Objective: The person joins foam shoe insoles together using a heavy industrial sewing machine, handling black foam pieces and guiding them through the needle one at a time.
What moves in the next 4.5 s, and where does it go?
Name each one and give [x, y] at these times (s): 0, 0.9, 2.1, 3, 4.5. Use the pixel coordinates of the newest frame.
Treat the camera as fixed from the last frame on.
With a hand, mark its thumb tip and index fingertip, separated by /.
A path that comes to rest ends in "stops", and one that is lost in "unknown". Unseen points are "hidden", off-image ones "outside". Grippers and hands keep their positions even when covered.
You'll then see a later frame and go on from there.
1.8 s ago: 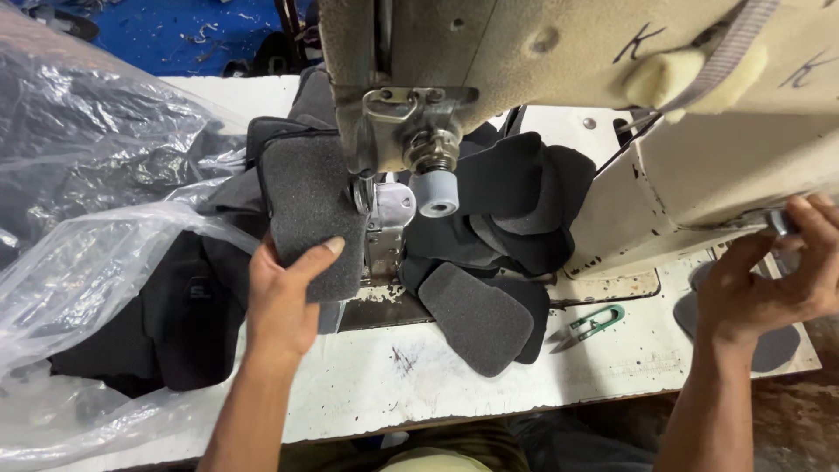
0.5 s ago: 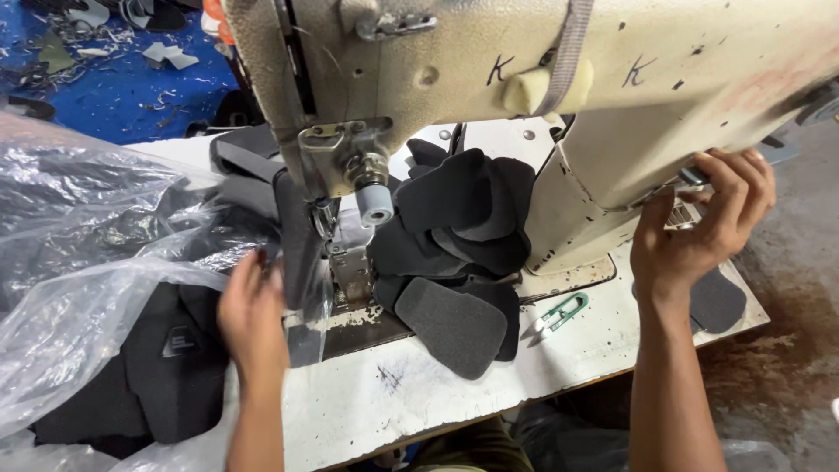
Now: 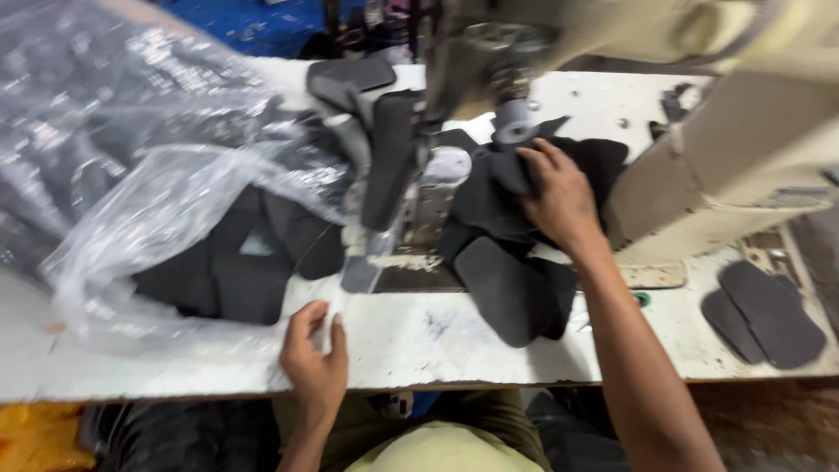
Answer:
grey foam insole piece: [505, 184] [506, 326] [492, 271] [437, 291] [459, 324]
black fabric insole piece: [302, 233] [304, 227] [426, 322] [407, 274] [448, 284]
left hand: [337, 318]/[322, 304] [314, 233]/[270, 225] [414, 349]/[417, 324] [398, 297]/[415, 299] [431, 360]/[395, 284]
right hand: [524, 191]/[522, 146] [499, 304]/[488, 292] [494, 322]/[506, 255] [435, 328]/[432, 274] [474, 305]/[480, 291]

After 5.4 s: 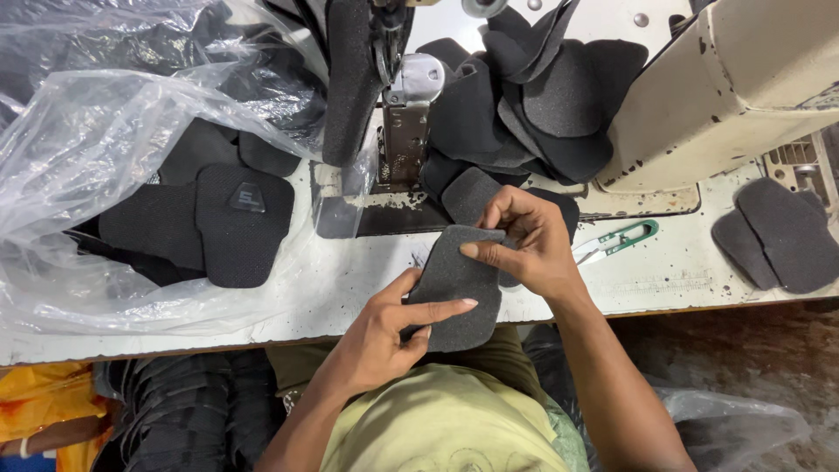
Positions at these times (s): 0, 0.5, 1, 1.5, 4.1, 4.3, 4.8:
grey foam insole piece: [455, 288] [448, 277] [417, 275] [369, 186] [305, 88] [304, 89] [317, 66]
left hand: [420, 333]/[469, 300] [425, 339]/[462, 281] [416, 337]/[429, 275] [405, 255]/[382, 174] [355, 140]/[350, 84] [373, 123]/[359, 73] [329, 74]/[298, 36]
right hand: [466, 251]/[493, 234] [473, 256]/[471, 214] [478, 276]/[462, 260] [425, 163]/[418, 153] [831, 104]/outside [832, 114]/outside outside

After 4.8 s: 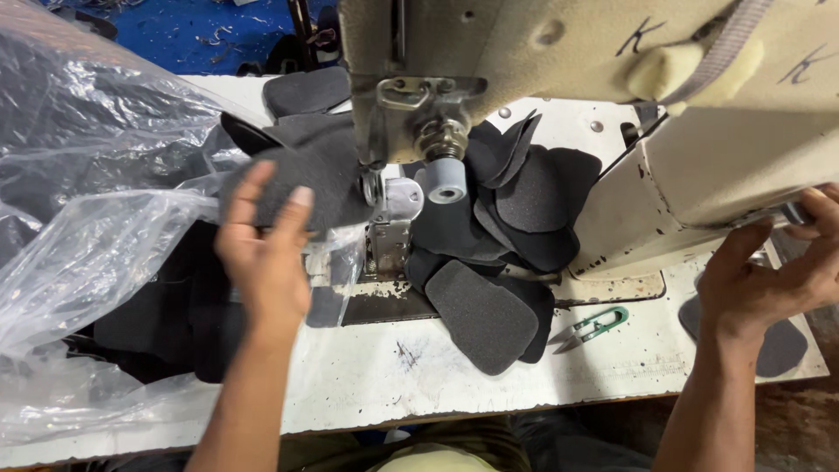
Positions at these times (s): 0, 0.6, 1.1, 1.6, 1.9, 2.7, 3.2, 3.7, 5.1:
grey foam insole piece: [304, 187] [329, 266] [335, 240] [333, 207] [336, 189] stops
grey foam insole piece with dimple: [448, 223] [448, 223] [448, 223] [448, 223] [448, 223] [448, 223] [458, 231] [436, 329] [418, 324]
black fabric piece with logo: [220, 321] [220, 321] [220, 321] [220, 321] [220, 321] [220, 321] [220, 321] [220, 321] [246, 318]
metal sewing machine lever: [796, 212] [800, 214] [806, 210] [787, 223] [774, 223] [834, 204] [834, 204] [834, 204] hidden
left hand: [314, 201]/[286, 168] [332, 307]/[323, 278] [353, 276]/[333, 252] [355, 235]/[336, 215] [346, 219]/[340, 186] [365, 307]/[353, 296] [370, 315]/[361, 307] [410, 355]/[391, 311] [255, 332]/[215, 320]
right hand: [774, 235]/[798, 204] [771, 228]/[800, 202] [777, 232]/[803, 205] [776, 232]/[784, 210] [770, 229]/[776, 212] [552, 255]/[558, 238] [490, 224]/[487, 199] [466, 313]/[482, 283] [431, 353]/[427, 324]

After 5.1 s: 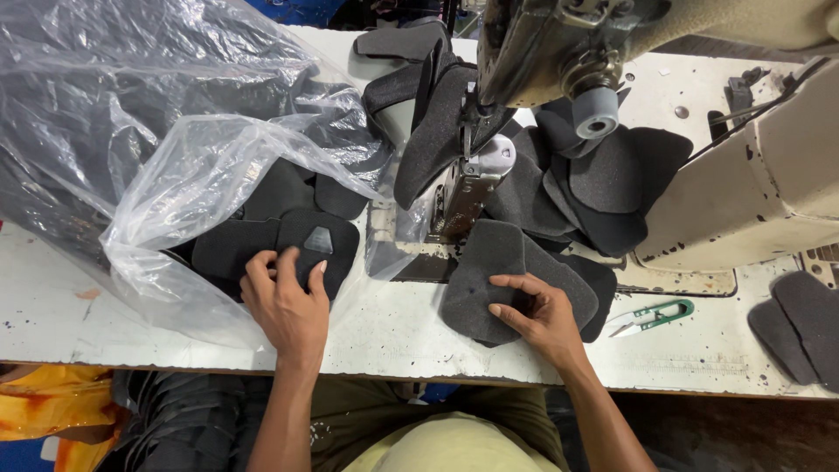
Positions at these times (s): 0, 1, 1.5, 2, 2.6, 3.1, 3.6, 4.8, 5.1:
grey foam insole piece with dimple: [484, 282] [485, 286] [517, 275] [497, 300] [523, 264] [507, 289] [489, 284] [482, 287] [483, 287]
black fabric piece with logo: [315, 256] [321, 255] [389, 286] [483, 342] [453, 282] [442, 299] [470, 338] hidden hidden
left hand: [324, 269]/[291, 251] [322, 263]/[287, 242] [382, 299]/[378, 273] [486, 347]/[484, 276] [452, 315]/[454, 295] [458, 314]/[460, 293] [451, 276]/[464, 287] [463, 316]/[462, 282] [461, 316]/[461, 284]
right hand: [491, 313]/[489, 285] [489, 314]/[489, 288] [514, 318]/[521, 279] [510, 335]/[507, 325] [522, 302]/[518, 289] [515, 333]/[516, 297] [496, 318]/[494, 286] [490, 325]/[486, 293] [490, 326]/[486, 295]

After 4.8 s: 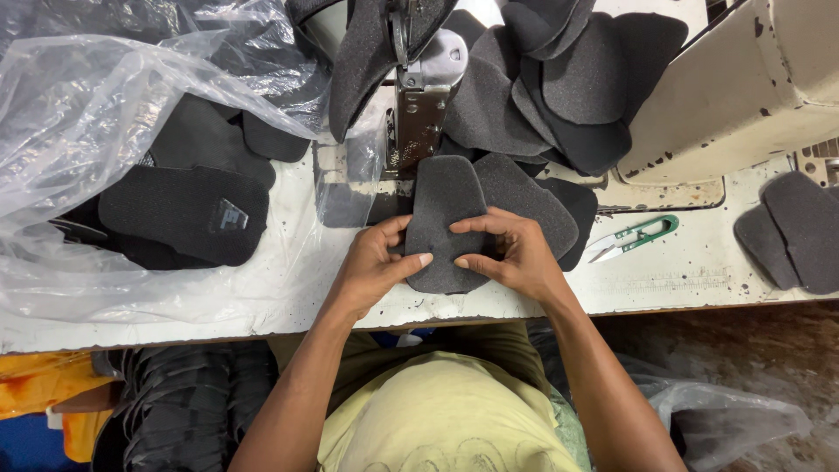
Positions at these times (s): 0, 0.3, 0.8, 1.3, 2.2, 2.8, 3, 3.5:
grey foam insole piece with dimple: [446, 226] [446, 225] [462, 245] [486, 257] [416, 249] [409, 247] [407, 213] [384, 113]
black fabric piece with logo: hidden hidden hidden [447, 274] [409, 224] [378, 184] hidden hidden
left hand: [429, 258]/[427, 222] [427, 259]/[426, 223] [435, 281]/[397, 199] [456, 300]/[431, 216] [406, 297]/[426, 231] [401, 286]/[419, 231] [403, 260]/[412, 187] [406, 172]/[378, 70]
right hand: [458, 265]/[452, 232] [458, 266]/[452, 233] [474, 238]/[482, 192] [501, 232]/[507, 218] [481, 208]/[463, 177] [467, 225]/[454, 216] [459, 182]/[451, 182] [430, 61]/[448, 42]

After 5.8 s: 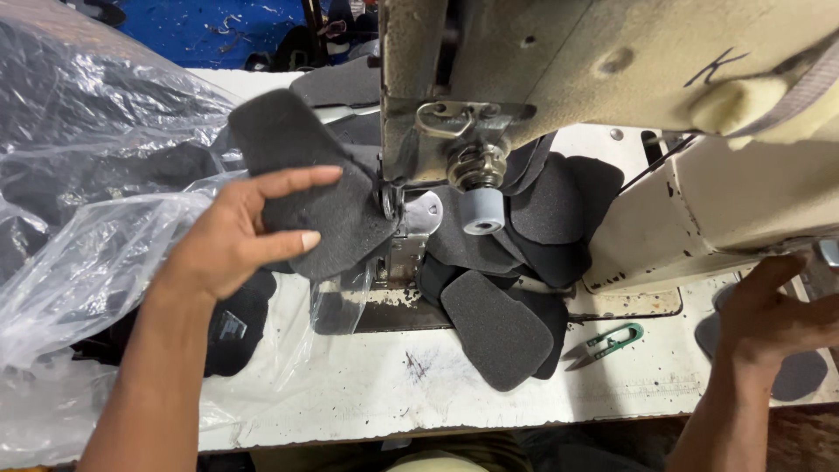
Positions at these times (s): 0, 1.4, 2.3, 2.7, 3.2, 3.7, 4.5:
grey foam insole piece with dimple: [315, 186] [330, 196] [348, 265] [348, 218] [348, 219] [376, 213] [365, 195]
grey foam insole piece: [496, 329] [496, 329] [496, 329] [496, 329] [496, 329] [496, 329] [486, 353]
metal sewing machine lever: [823, 250] [824, 261] outside outside [835, 248] outside hidden
left hand: [314, 246]/[335, 179] [301, 208]/[276, 174] [373, 334]/[366, 292] [380, 285]/[375, 246] [356, 278]/[293, 227] [376, 189]/[388, 165] [279, 266]/[241, 260]
right hand: [812, 259]/outside [828, 269]/outside [834, 274]/outside outside outside [608, 319]/[613, 302] [490, 376]/[501, 354]

